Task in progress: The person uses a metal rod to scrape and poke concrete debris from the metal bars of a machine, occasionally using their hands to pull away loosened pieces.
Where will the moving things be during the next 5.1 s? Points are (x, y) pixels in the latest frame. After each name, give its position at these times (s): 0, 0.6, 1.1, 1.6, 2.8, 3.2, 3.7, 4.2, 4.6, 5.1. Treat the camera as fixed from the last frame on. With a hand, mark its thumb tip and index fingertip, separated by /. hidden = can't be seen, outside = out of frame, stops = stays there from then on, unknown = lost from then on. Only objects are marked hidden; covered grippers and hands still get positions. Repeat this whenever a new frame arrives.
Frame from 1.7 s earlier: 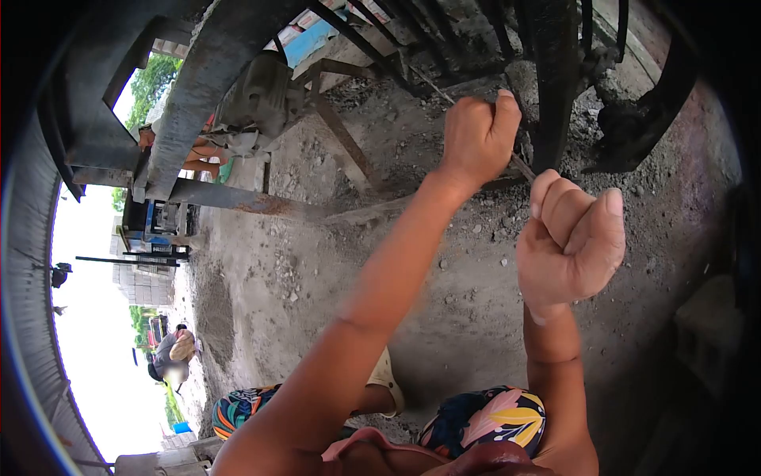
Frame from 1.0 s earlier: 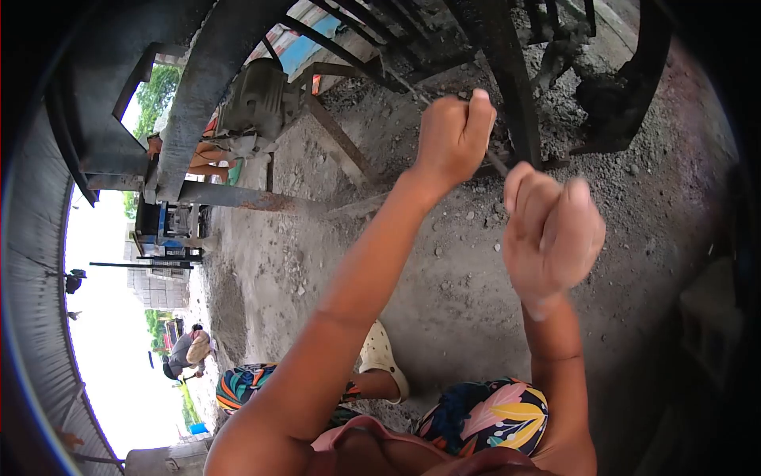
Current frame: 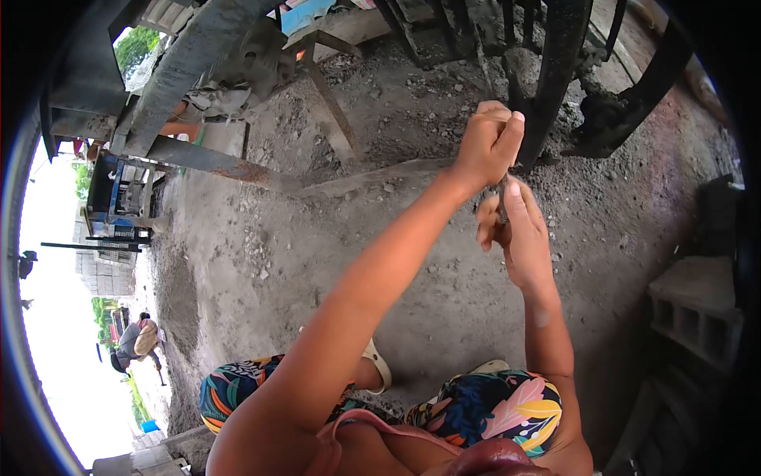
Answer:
thin metal rod: (491, 89) (500, 84) (519, 91) (515, 78) (492, 24) (505, 56) (486, 53) (513, 62) (498, 76) (513, 71)
left hand: (520, 115)/(506, 152) (536, 106)/(519, 144) (547, 108)/(530, 143) (540, 95)/(522, 123) (532, 92)/(531, 55) (531, 93)/(542, 84) (489, 114)/(504, 67) (500, 136)/(523, 87) (487, 151)/(527, 99) (498, 127)/(528, 93)
right hand: (513, 186)/(502, 176) (522, 172)/(508, 169) (535, 178)/(526, 186) (523, 154)/(515, 162) (517, 110)/(523, 80) (527, 99)/(533, 78) (505, 111)/(518, 105) (524, 123)/(532, 99) (521, 139)/(532, 122) (521, 110)/(524, 106)

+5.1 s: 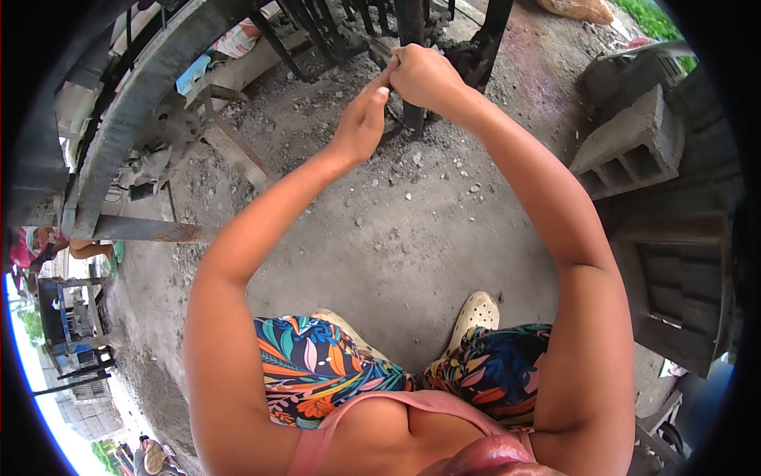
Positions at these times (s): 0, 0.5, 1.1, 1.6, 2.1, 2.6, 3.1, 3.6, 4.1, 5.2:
thin metal rod: (380, 51) (367, 49) (353, 59) (347, 60) (345, 77) (345, 81) (339, 83) (352, 90) (372, 67) (308, 89)
left hand: (383, 86)/(395, 61) (404, 105)/(402, 59) (417, 131)/(403, 70) (394, 118)/(374, 76) (385, 144)/(366, 93) (378, 156)/(365, 101) (371, 162)/(362, 110) (374, 177)/(381, 128) (387, 173)/(386, 105) (337, 135)/(324, 99)
right hand: (395, 74)/(396, 73) (419, 67)/(401, 48) (456, 64)/(425, 47) (387, 73)/(379, 60) (391, 111)/(380, 81) (390, 127)/(377, 89) (378, 141)/(371, 96) (399, 136)/(389, 102) (460, 101)/(438, 73) (336, 137)/(343, 118)

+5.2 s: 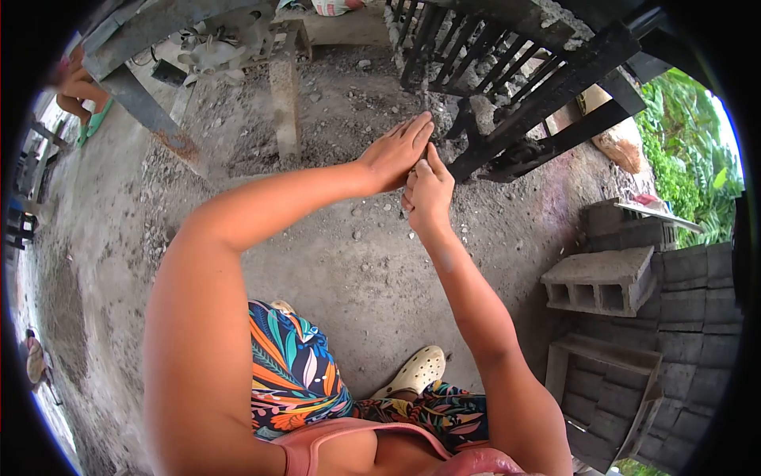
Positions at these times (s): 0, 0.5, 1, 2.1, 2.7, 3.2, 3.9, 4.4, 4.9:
thin metal rod: (426, 101) (422, 101) (431, 122) (495, 117) (504, 118) (493, 107) (491, 112) (479, 107) (478, 105)
left hand: (416, 156)/(431, 119) (411, 161)/(431, 121) (410, 176)/(444, 149) (462, 175)/(492, 134) (465, 165)/(488, 121) (458, 159)/(472, 118) (464, 167)/(497, 132) (465, 165)/(483, 127) (469, 164)/(482, 124)
right hand: (424, 160)/(431, 146) (423, 162)/(429, 146) (436, 200)/(439, 177) (483, 158)/(477, 140) (508, 137)/(475, 143) (485, 128)/(474, 128) (487, 154)/(479, 137) (473, 146)/(468, 131) (472, 146)/(469, 131)

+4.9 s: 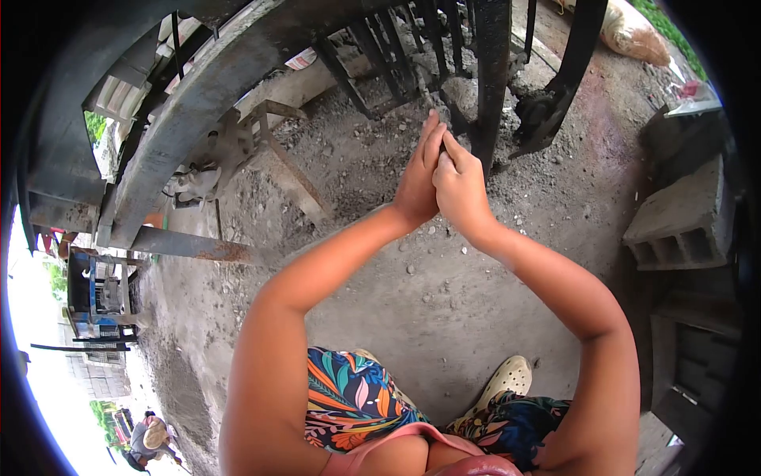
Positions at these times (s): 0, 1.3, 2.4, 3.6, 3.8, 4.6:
thin metal rod: (429, 104) (435, 111) (437, 133) (427, 74) (442, 82) (423, 100)
left hand: (458, 171)/(444, 123) (456, 180)/(459, 131) (439, 220)/(446, 162) (438, 195)/(437, 125) (435, 184)/(425, 120) (420, 209)/(424, 143)
right hand: (444, 155)/(441, 135) (457, 171)/(452, 141) (448, 176)/(452, 153) (445, 132)/(452, 93) (445, 128)/(450, 94) (439, 131)/(451, 113)

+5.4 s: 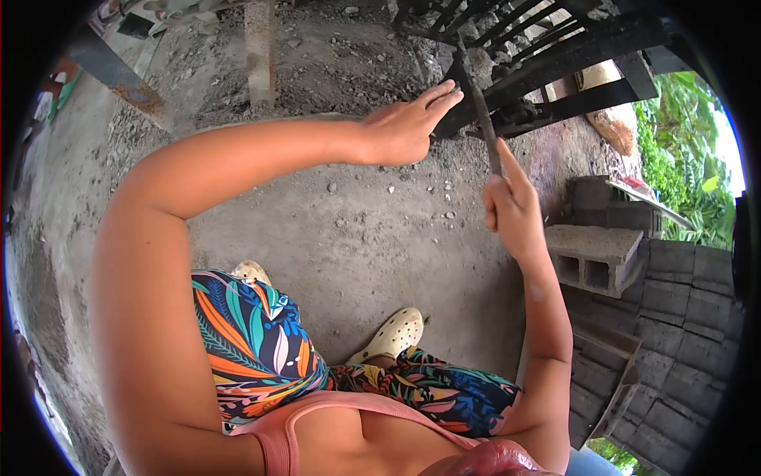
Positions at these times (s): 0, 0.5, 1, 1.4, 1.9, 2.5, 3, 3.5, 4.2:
thin metal rod: (480, 107) (549, 194) (512, 175) (520, 136) (503, 131) (531, 147) (530, 155) (524, 137) (565, 175)
left hand: (416, 129)/(453, 93) (405, 126)/(431, 108) (525, 252)/(534, 242) (499, 229)/(500, 216) (493, 219)/(504, 197) (512, 229)/(528, 206) (514, 235)/(522, 214) (518, 225)/(525, 200) (533, 241)/(555, 210)
right hand: (496, 181)/(500, 150) (608, 282)/(599, 252) (482, 255)/(470, 258) (478, 207)/(474, 200) (472, 179)/(474, 174) (498, 185)/(494, 181) (488, 193)/(481, 193) (482, 177)/(476, 176) (531, 182)/(527, 187)

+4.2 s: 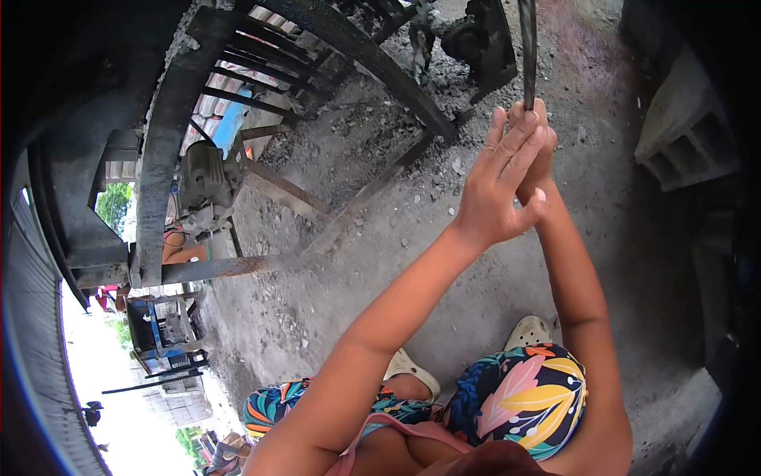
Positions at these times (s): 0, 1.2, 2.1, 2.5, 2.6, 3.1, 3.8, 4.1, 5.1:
thin metal rod: (528, 54) (605, 86) (458, 129) (486, 139) (473, 149) (475, 147) (477, 144) (506, 118) (548, 126)
left hand: (547, 190)/(535, 122) (520, 223)/(519, 151) (500, 214)/(492, 183) (534, 242)/(523, 192) (530, 244)/(523, 195) (537, 248)/(530, 189) (526, 261)/(531, 218) (532, 262)/(539, 215) (532, 262)/(533, 207)
right hand: (500, 112)/(510, 118) (545, 140)/(526, 133) (469, 197)/(475, 199) (492, 168)/(495, 175) (488, 170)/(496, 180) (493, 165)/(502, 168) (498, 172)/(506, 180) (511, 173)/(511, 180) (532, 166)/(529, 181)

